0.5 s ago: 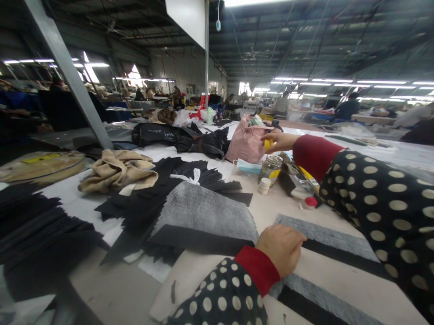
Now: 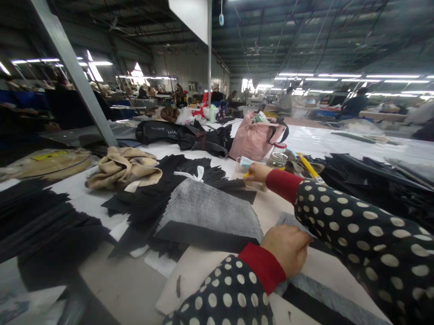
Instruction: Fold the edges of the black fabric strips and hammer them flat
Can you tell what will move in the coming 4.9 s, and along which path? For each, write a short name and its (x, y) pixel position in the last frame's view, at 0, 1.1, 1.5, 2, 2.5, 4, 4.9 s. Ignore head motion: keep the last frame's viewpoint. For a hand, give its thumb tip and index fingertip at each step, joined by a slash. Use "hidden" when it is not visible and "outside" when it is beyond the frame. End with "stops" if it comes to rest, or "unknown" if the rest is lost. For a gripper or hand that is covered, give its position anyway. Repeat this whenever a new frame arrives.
yellow jar lid: (248, 176) (255, 182) stops
blue face mask: (246, 164) (254, 156) (251, 165) (257, 169) stops
left hand: (307, 246)/(313, 244) (306, 247)/(313, 243) (305, 246)/(309, 245) (304, 245)/(312, 242) (301, 240)/(307, 237) (255, 250)/(258, 250) (244, 235)/(245, 234)
right hand: (245, 179)/(250, 175) (254, 153)/(252, 146) (251, 154)/(244, 151) (258, 149)/(252, 148) (307, 218)/(294, 213) (268, 297)/(259, 286) (248, 271)/(249, 251)

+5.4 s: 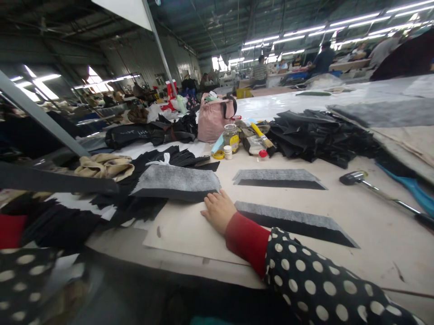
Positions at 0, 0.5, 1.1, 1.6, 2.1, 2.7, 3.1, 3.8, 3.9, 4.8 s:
black fabric strip: (134, 219) (54, 260) (275, 261) (302, 207) (298, 256) (301, 227) (287, 223) (286, 223) (284, 223) (282, 221)
right hand: (201, 212)/(205, 202) (200, 220)/(192, 216) (319, 255)/(306, 246) (363, 222)/(372, 234) (363, 281)/(343, 261) (361, 247)/(363, 246) (337, 233)/(343, 232) (333, 231)/(337, 232) (332, 230)/(337, 231) (333, 230)/(343, 237)

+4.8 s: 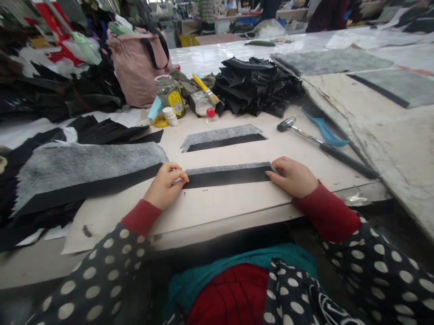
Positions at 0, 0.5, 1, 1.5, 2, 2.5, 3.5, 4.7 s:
black fabric strip: (228, 177) (228, 177) (229, 177) (234, 175) (217, 178) (226, 177) stops
left hand: (183, 180)/(187, 182) (183, 186)/(189, 185) (188, 188)/(189, 189) (218, 187)/(225, 179) (266, 176)/(266, 176) (271, 179)/(271, 181) (269, 180)/(272, 178) (263, 170)/(263, 172)
right hand: (268, 172)/(275, 176) (268, 172)/(266, 159) (271, 182)/(262, 176) (255, 191)/(254, 175) (285, 181)/(277, 171) (291, 179)/(283, 175) (288, 188)/(279, 183) (281, 185)/(274, 178)

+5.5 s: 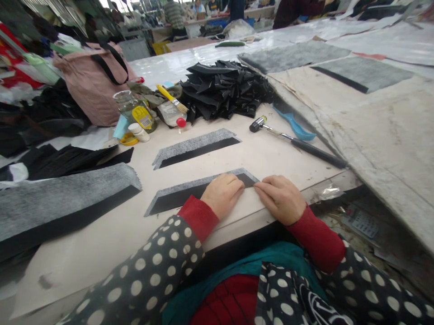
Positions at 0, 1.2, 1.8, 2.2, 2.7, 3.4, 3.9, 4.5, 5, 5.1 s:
left hand: (243, 189)/(242, 191) (244, 186)/(250, 182) (243, 188)/(247, 183) (242, 186)/(247, 182) (234, 183)/(237, 173) (233, 180)/(244, 161) (238, 183)/(248, 178) (236, 181)/(241, 175) (236, 182)/(231, 165) (236, 181)/(231, 166)
right hand: (258, 190)/(254, 187) (253, 175)/(257, 177) (251, 174)/(260, 182) (248, 179)/(243, 176) (248, 182)/(241, 176) (250, 183)/(243, 176) (255, 186)/(247, 183) (265, 193)/(253, 187) (238, 171)/(240, 173) (236, 172)/(240, 173)

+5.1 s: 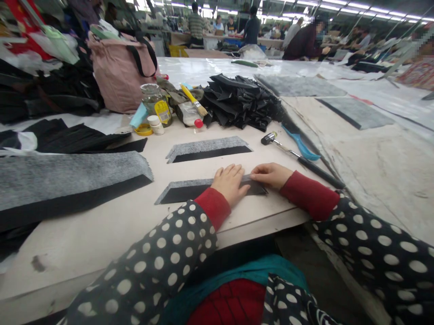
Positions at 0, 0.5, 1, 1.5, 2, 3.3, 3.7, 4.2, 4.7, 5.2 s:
black fabric strip: (205, 190) (207, 190) (207, 190) (240, 189) (243, 186) (233, 189) (225, 191) (223, 191) (214, 193) (209, 195)
grey fabric strip with black edge: (206, 181) (208, 182) (208, 182) (245, 180) (243, 177) (233, 182) (224, 182) (223, 183) (213, 184) (209, 186)
left hand: (249, 186)/(246, 171) (241, 177)/(247, 176) (243, 178)/(247, 180) (238, 179)/(244, 177) (238, 178)/(242, 177) (228, 181)/(232, 183) (217, 182)/(224, 179) (215, 184)/(221, 185) (201, 185)/(209, 182) (198, 186)/(208, 187)
right hand: (251, 177)/(253, 179) (258, 177)/(252, 176) (260, 178)/(252, 179) (256, 184)/(253, 182) (258, 179)/(243, 175) (242, 184)/(236, 183) (233, 185)/(236, 184) (230, 186)/(225, 186) (223, 187)/(219, 183) (214, 189)/(216, 190)

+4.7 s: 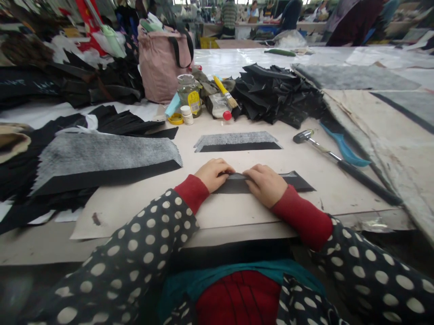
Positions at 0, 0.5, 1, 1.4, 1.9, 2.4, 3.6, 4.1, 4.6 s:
black fabric strip: (237, 185) (232, 186) (228, 187) (268, 185) (250, 189) (273, 218) stops
grey fabric strip with black edge: (237, 176) (233, 178) (227, 178) (269, 179) (251, 180) (279, 214) stops
left hand: (226, 176)/(233, 174) (223, 177)/(232, 179) (217, 179)/(224, 175) (216, 181)/(223, 178) (218, 182)/(223, 169) (243, 175)/(246, 159) (227, 176)/(233, 175) (236, 173)/(243, 164) (237, 175)/(243, 173)
right hand: (248, 181)/(243, 176) (239, 182)/(239, 183) (238, 181)/(225, 175) (231, 182)/(227, 182) (272, 197)/(260, 186) (248, 174)/(244, 168) (251, 175)/(240, 175) (251, 174)/(240, 174) (254, 171)/(248, 171)

